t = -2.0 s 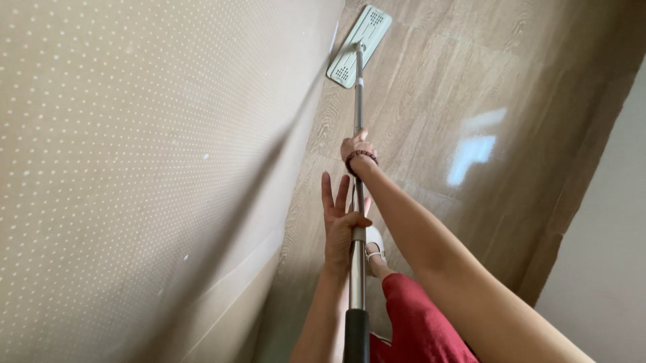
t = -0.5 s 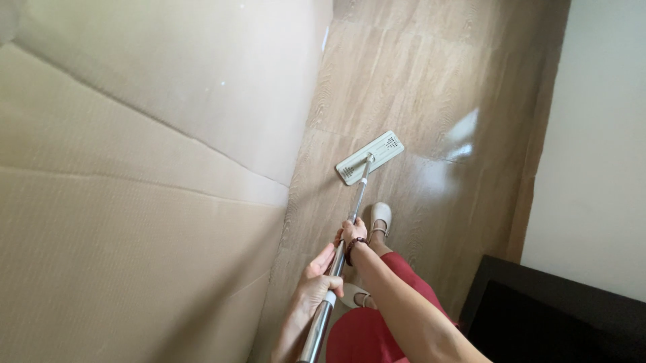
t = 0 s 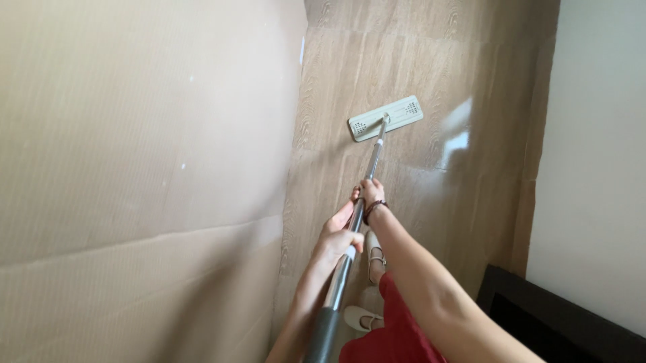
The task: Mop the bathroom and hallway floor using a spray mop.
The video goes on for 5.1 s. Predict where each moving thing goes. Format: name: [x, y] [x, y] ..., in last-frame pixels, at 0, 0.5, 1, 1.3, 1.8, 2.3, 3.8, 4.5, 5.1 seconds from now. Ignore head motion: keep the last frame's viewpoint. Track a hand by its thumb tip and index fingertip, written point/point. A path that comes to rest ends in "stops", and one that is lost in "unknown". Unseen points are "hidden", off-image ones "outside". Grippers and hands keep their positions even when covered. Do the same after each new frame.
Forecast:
flat mop with metal pole: [369, 175] [387, 156] [392, 179] [393, 211] [396, 254] [397, 281] [397, 278] stops
left hand: [358, 242]/[356, 197] [390, 204]/[381, 163] [379, 205]/[378, 186] [389, 244]/[393, 230] [399, 281]/[387, 260] [388, 269]/[398, 275] [393, 267]/[397, 265] [395, 268]/[399, 267] [400, 279]/[413, 292]
right hand: [362, 180]/[367, 178] [390, 147]/[376, 173] [379, 212]/[375, 222] [387, 258]/[400, 242] [391, 315]/[404, 296] [397, 356]/[408, 332] [395, 359]/[395, 350] [396, 357]/[395, 355] [404, 353]/[410, 333]

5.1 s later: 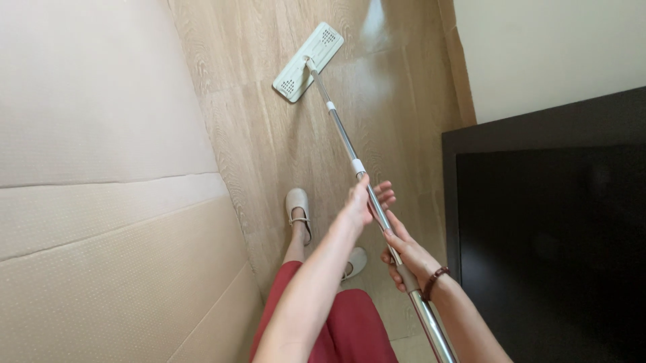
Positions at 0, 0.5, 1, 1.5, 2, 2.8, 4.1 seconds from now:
flat mop with metal pole: [358, 166] [369, 189] [376, 181] [356, 64] [394, 142] [428, 157] [420, 161]
left hand: [365, 174]/[383, 182] [376, 204]/[383, 213] [380, 197]/[387, 207] [367, 101]/[355, 99] [404, 183]/[386, 164] [440, 198]/[418, 177] [433, 195]/[415, 171]
right hand: [386, 232]/[387, 213] [396, 257]/[394, 241] [399, 250]/[399, 230] [372, 108]/[377, 99] [414, 203]/[414, 186] [449, 220]/[448, 202] [437, 223]/[441, 201]

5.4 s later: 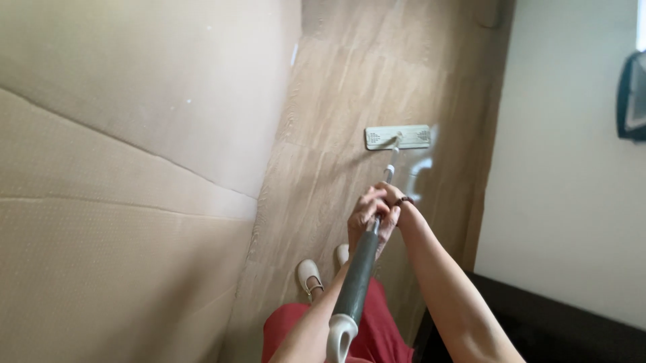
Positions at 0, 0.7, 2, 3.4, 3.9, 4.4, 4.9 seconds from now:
flat mop with metal pole: [389, 173] [351, 214] [278, 190] outside [250, 299] [269, 220] [297, 294]
left hand: [394, 208]/[386, 208] [342, 269]/[334, 279] [282, 252]/[280, 252] outside outside [267, 297]/[263, 303] outside
right hand: [379, 185]/[376, 193] [340, 219]/[345, 222] [286, 195]/[289, 199] [250, 344]/[252, 349] [259, 290]/[262, 292] [271, 225]/[273, 227] [291, 278]/[293, 284]

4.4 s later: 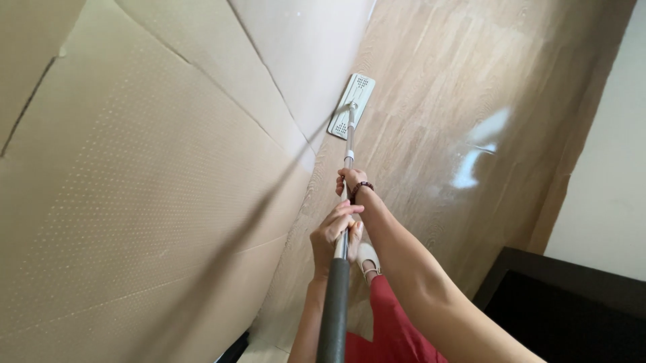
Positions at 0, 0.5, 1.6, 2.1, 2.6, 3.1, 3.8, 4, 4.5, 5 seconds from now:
flat mop with metal pole: [349, 156] [371, 234] [474, 235] [525, 195] [491, 236] [463, 311] [479, 346] [503, 319] [551, 213] [528, 225]
left hand: [356, 221]/[352, 227] [353, 328]/[347, 332] [452, 326]/[461, 323] [524, 287]/[532, 281] [460, 310]/[482, 317] outside/[453, 356] outside outside [505, 294]/[509, 278] [496, 299]/[496, 287]
right hand: [340, 170]/[341, 173] [354, 226]/[355, 231] [449, 228]/[444, 232] [495, 200]/[486, 212] [471, 295]/[487, 283] outside/[453, 357] outside outside [535, 265]/[541, 259] [512, 282]/[522, 274]

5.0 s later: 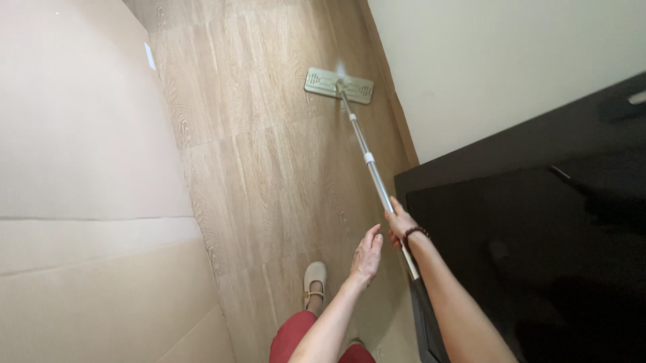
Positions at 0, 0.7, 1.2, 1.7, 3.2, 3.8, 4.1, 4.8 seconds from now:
flat mop with metal pole: [368, 157] [357, 285] [323, 324] outside outside outside outside [244, 243]
left hand: [378, 236]/[377, 225] [381, 340]/[387, 320] outside outside outside outside outside [269, 306]/[260, 290]
right hand: [386, 210]/[393, 197] [375, 328]/[374, 304] [333, 344]/[337, 323] outside [264, 354]/[267, 351] outside outside [255, 252]/[262, 230]

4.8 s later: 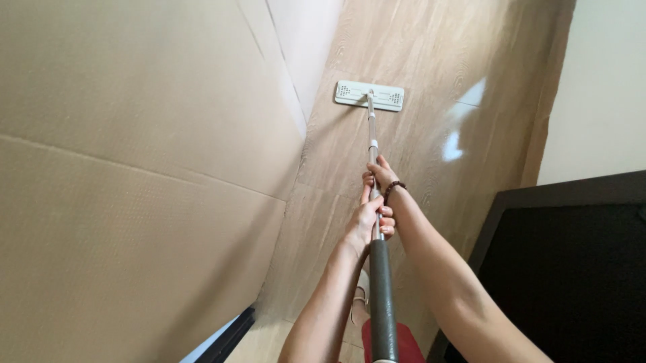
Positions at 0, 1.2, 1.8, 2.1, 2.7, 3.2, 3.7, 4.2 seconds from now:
flat mop with metal pole: [373, 145] [377, 326] [421, 234] [460, 187] [450, 264] outside [466, 312] [479, 241]
left hand: [382, 196]/[376, 183] outside [413, 309]/[411, 287] [460, 250]/[453, 231] [443, 349]/[440, 326] outside outside [481, 300]/[480, 292]
right hand: [366, 164]/[377, 153] [366, 312]/[367, 322] [400, 246]/[412, 239] [439, 203]/[450, 200] [428, 273]/[437, 267] outside [446, 313]/[450, 316] [459, 245]/[462, 249]

